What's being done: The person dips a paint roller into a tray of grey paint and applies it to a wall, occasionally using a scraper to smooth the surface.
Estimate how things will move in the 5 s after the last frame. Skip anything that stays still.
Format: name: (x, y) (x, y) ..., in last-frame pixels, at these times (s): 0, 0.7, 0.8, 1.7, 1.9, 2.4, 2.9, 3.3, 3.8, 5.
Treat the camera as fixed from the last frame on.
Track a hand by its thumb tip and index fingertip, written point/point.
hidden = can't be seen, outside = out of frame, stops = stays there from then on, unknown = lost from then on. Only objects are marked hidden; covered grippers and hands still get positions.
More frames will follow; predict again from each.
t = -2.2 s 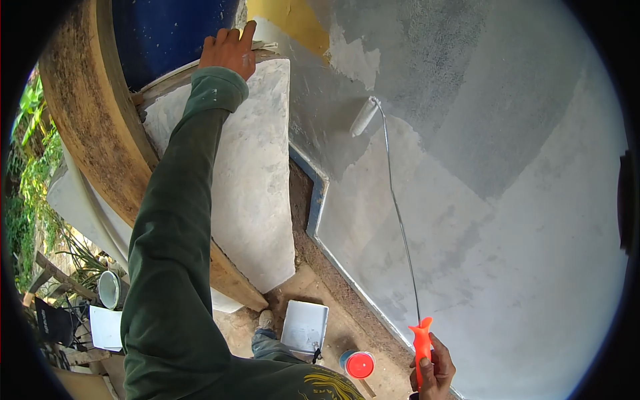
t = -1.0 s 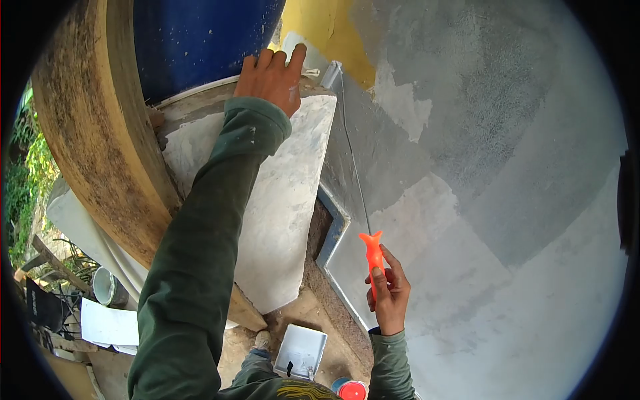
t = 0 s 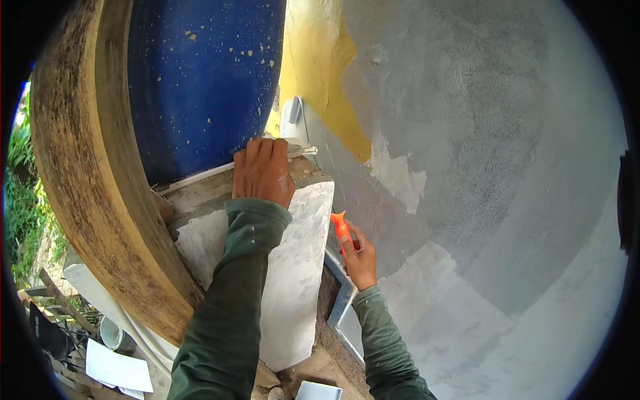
long paint roller with orange handle: (320, 170) (309, 145) (309, 144) (310, 146) (308, 144) (324, 164) (366, 223) (399, 270) (436, 322) (452, 350)
right hand: (344, 238)/(347, 222) (331, 191)/(334, 181) (331, 186)/(333, 176) (334, 188)/(336, 180) (329, 182)/(331, 175) (353, 215)/(355, 204) (400, 288)/(400, 271) (435, 346)/(434, 328) outside/(464, 387) outside

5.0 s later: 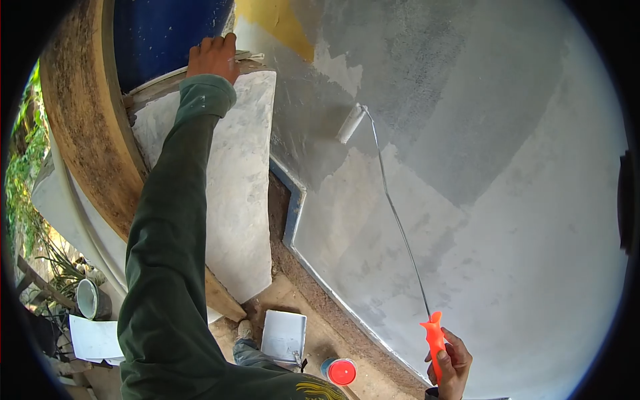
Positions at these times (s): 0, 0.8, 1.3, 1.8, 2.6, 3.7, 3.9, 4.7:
long paint roller with orange handle: (402, 232) (334, 159) (379, 215) (362, 219) (349, 198) (303, 125) (293, 110) (266, 65)
right hand: (445, 350)/(442, 330) (379, 252)/(380, 236) (417, 331)/(420, 309) (388, 331)/(391, 315) (377, 307)/(380, 289) (335, 197)/(337, 183) (326, 173)/(328, 162) (286, 95)/(288, 89)

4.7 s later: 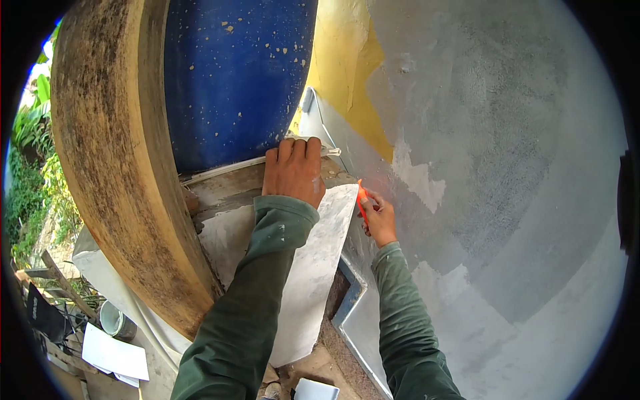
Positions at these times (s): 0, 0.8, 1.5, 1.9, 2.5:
long paint roller with orange handle: (342, 162) (348, 170) (403, 258) (432, 308) (462, 355)
right hand: (362, 200)/(363, 191) (374, 223)/(376, 213) (427, 334)/(427, 318) (450, 388)/(452, 373) outside

